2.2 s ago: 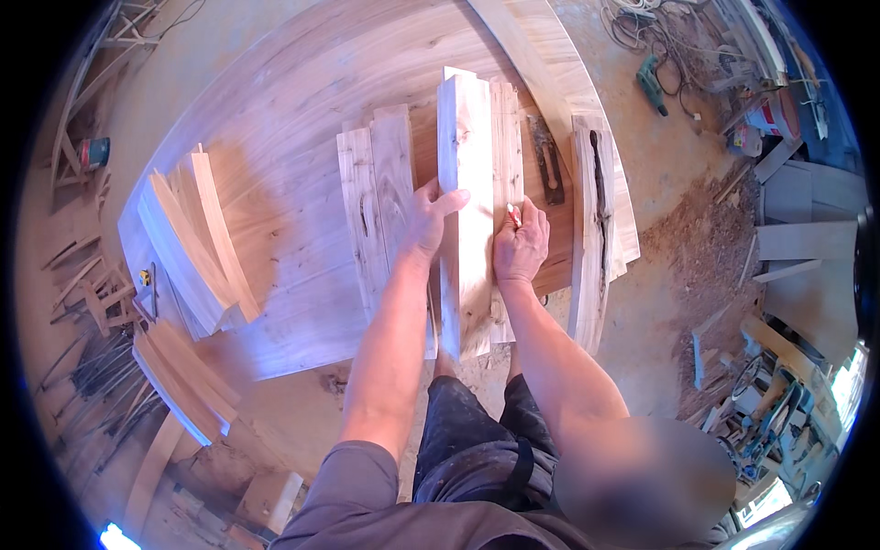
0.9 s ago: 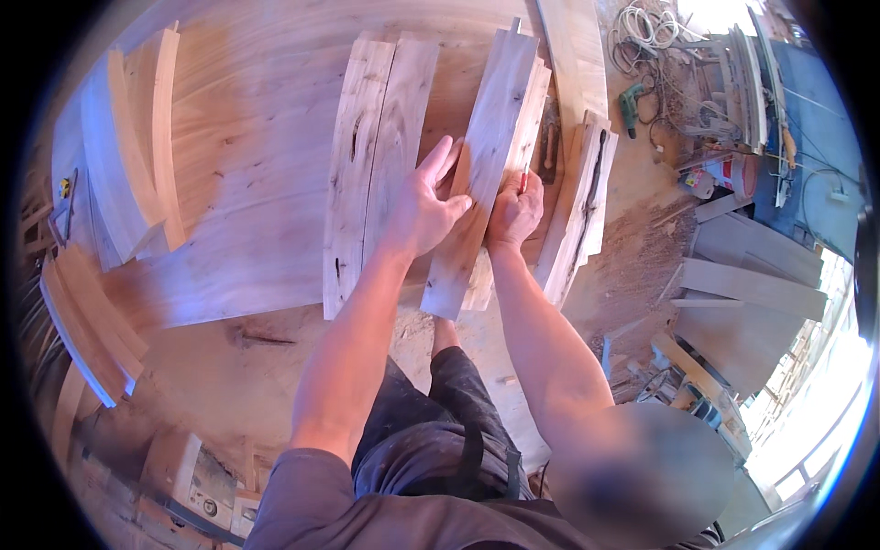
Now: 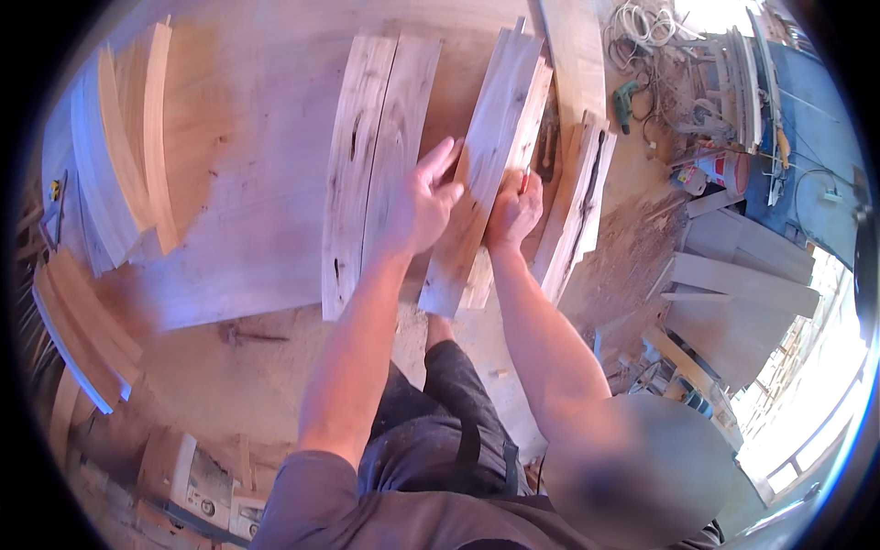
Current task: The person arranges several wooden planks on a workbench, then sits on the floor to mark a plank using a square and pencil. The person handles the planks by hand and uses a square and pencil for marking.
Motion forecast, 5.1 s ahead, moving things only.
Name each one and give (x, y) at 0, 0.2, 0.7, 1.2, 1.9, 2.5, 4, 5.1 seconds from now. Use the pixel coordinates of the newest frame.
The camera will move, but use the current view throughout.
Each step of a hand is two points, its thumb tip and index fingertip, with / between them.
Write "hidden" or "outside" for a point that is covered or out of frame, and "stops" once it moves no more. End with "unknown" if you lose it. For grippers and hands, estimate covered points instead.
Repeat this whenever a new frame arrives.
thick pale knotty plank: (481, 165) (480, 167) (479, 150) (477, 144) (471, 152) (471, 168) stops
plank with a long black crack: (577, 203) (577, 203) (577, 203) (577, 203) (570, 201) (616, 274) (665, 358) (733, 213)
red carpenter's pencil: (525, 183) (526, 178) (521, 181) (504, 172) (528, 289) (593, 325) (633, 435) hidden
left hand: (461, 187)/(445, 138) (463, 177)/(445, 136) (482, 187)/(444, 149) (472, 194)/(452, 161) (451, 188)/(445, 158) (441, 176)/(438, 146) (685, 333)/(685, 333) (709, 206)/(689, 201)
right hand: (515, 173)/(519, 169) (516, 172)/(519, 172) (511, 175)/(516, 171) (501, 171)/(504, 167) (515, 299)/(556, 275) (582, 347)/(567, 306) (624, 433)/(649, 417) (716, 289)/(709, 282)

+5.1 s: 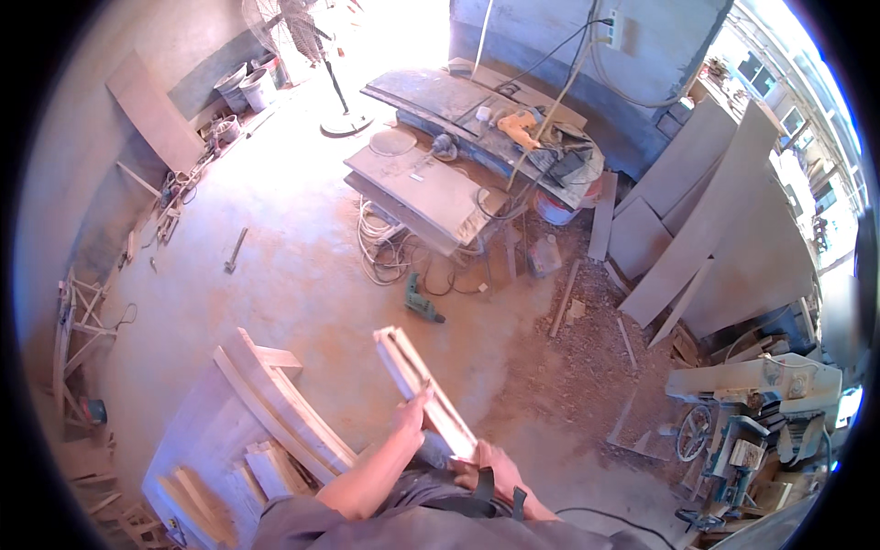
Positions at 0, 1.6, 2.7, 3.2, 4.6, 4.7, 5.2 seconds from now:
plank with a long black crack: (426, 392) (429, 80) (429, 80) hidden hidden hidden hidden
red carpenter's pencil: hidden hidden (460, 261) hidden (319, 367) (325, 387) (331, 462)
left hand: (431, 391)/(429, 395) (411, 402)/(406, 407) (424, 405)/(420, 410) (395, 449)/(388, 453) (506, 473)/(509, 478) (517, 481)/(520, 484) (535, 516)/(541, 515)
right hand: (463, 472)/(479, 456) (451, 179)/(456, 181) (469, 256)/(467, 259) (476, 281)/(476, 290) (325, 378)/(332, 371) (330, 397)/(338, 390) (339, 472)/(348, 468)

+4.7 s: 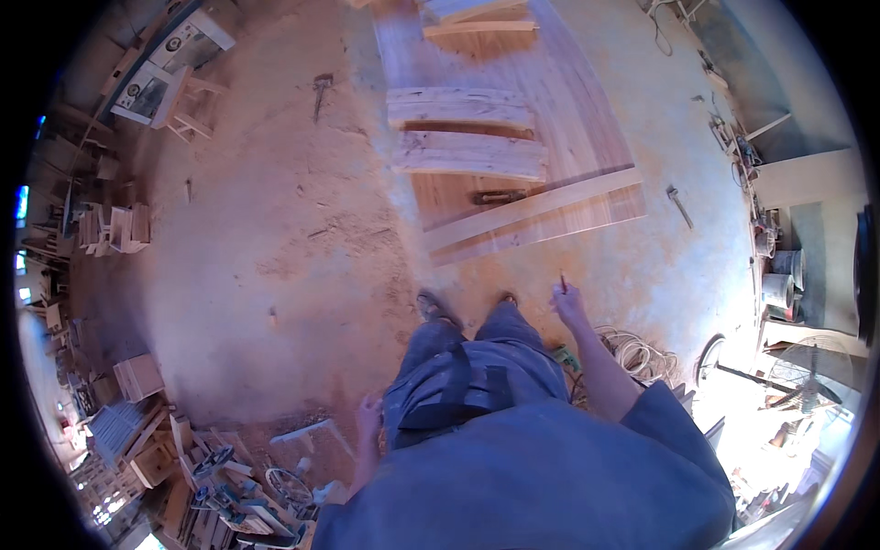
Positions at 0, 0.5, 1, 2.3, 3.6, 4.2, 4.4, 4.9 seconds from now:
red carpenter's pencil: (564, 285) (492, 237) (494, 204) (384, 164) (306, 282) (316, 224) (332, 166) (347, 174)
left hand: (381, 398)/(371, 391) (328, 383)/(321, 379) (307, 345)/(302, 340) (311, 82)/(319, 79) (287, 104)/(297, 99) (382, 67)/(398, 63) (408, 73)/(428, 72) (462, 120)/(469, 120)
right hand: (553, 285)/(553, 293) (478, 238)/(475, 245) (503, 196)/(501, 199) (398, 160)/(399, 159) (307, 272)/(313, 284) (325, 214)/(327, 218) (341, 156)/(346, 162) (358, 171)/(363, 178)

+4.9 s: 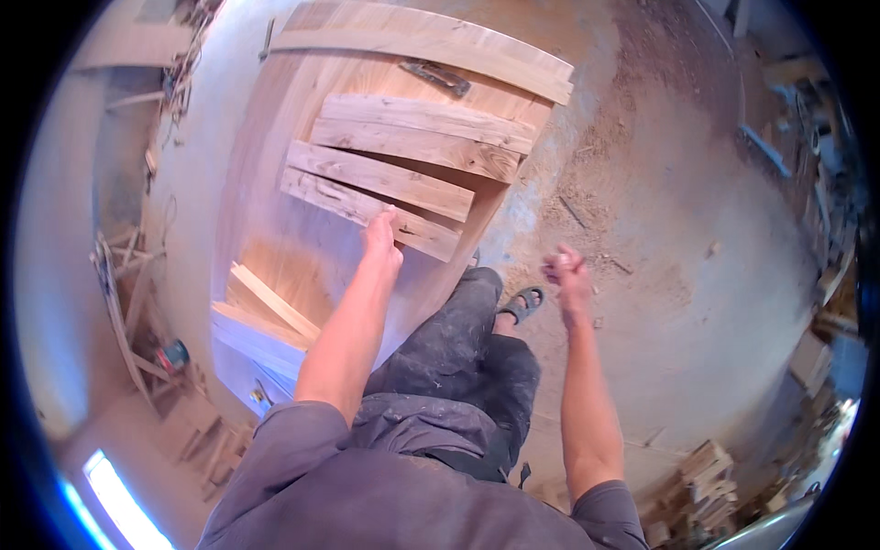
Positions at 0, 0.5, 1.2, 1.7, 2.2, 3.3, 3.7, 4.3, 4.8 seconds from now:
pale plank with a short dark split: (369, 210) (379, 187) (388, 179) stops
smooth pale plank: (384, 177) (386, 162) (391, 154) stops
red carpenter's pencil: (573, 267) (573, 439) (320, 539) (386, 541) (383, 538) (398, 542) (399, 541) (397, 536) (397, 532)
left hand: (395, 206)/(388, 206) (409, 187)/(411, 187) (283, 279)/(275, 263) (429, 355)/(438, 337) (438, 362)/(450, 356) stops
right hand: (561, 257)/(559, 247) (586, 439)/(594, 397) outside outside outside outside outside outside outside

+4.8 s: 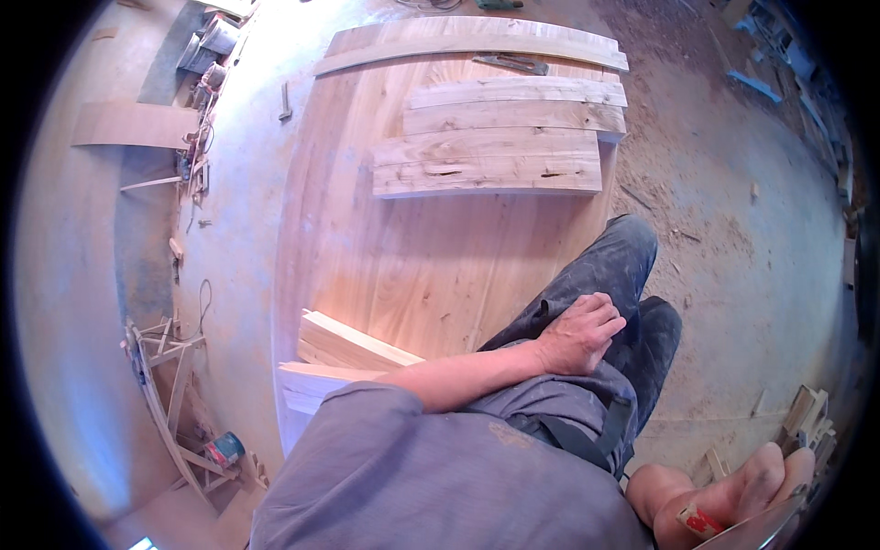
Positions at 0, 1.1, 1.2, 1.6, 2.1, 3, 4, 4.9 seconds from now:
red carpenter's pencil: (701, 521) (631, 249) (633, 245) (646, 281) (634, 288) (616, 264) (651, 273) (689, 246)
brown triangular carpenter's square: hidden (343, 505) (343, 505) (381, 462) (368, 457) hidden hidden (630, 183)
left hand: (608, 340)/(622, 323) (293, 416)/(284, 426) (318, 433)/(310, 448) (338, 434)/(329, 444) (321, 424)/(310, 432) (306, 346)/(291, 346) (239, 340)/(224, 316) (500, 98)/(477, 75)
right hand: (747, 530)/(776, 500) (634, 219)/(603, 200) (631, 215)/(603, 198) (635, 250)/(619, 239) (618, 264)/(609, 250) (593, 259)/(587, 246) (619, 258)/(613, 245) (679, 228)/(686, 215)

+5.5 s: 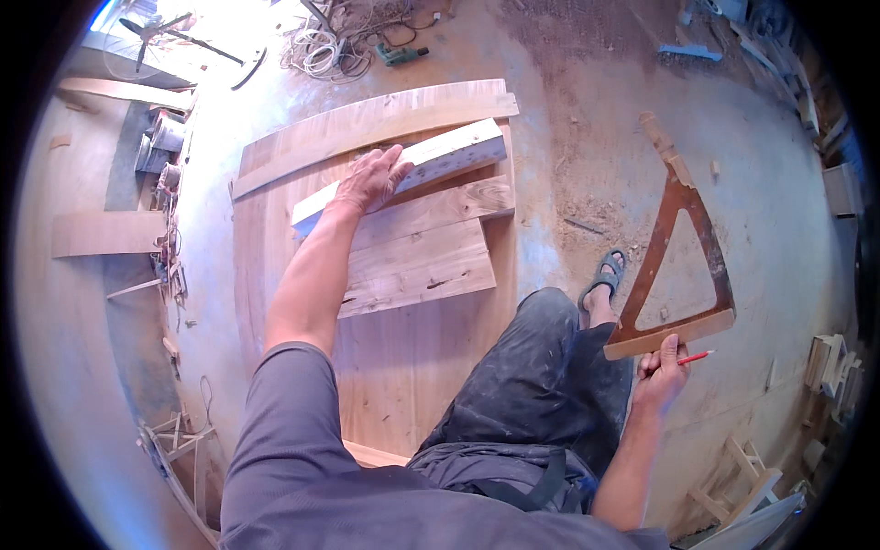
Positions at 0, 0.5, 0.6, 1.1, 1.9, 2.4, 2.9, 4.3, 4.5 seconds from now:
pale plank with a speckled side: (403, 173) (400, 317) (407, 325) (392, 347) stops
red carpenter's pencil: (683, 360) (665, 374) (646, 373) (477, 359) (572, 278) (565, 293) (552, 318) (422, 292) (422, 303)
brown triangular carpenter's square: (674, 268) (639, 282) (613, 284) (408, 295) (330, 335) (412, 334) (403, 348) stops
left hand: (411, 164)/(396, 146) (370, 304)/(387, 311) (376, 324)/(391, 328) (433, 391)/(400, 351) (294, 362)/(302, 351) (363, 339)/(351, 318) (396, 356)/(367, 333) stops
right hand: (677, 333)/(666, 347) (649, 346)/(637, 362) (627, 348)/(618, 369) (442, 355)/(450, 362) (541, 257)/(542, 236) (534, 290)/(532, 276) (521, 304)/(529, 293) (430, 320)/(425, 296) (441, 327)/(416, 301)

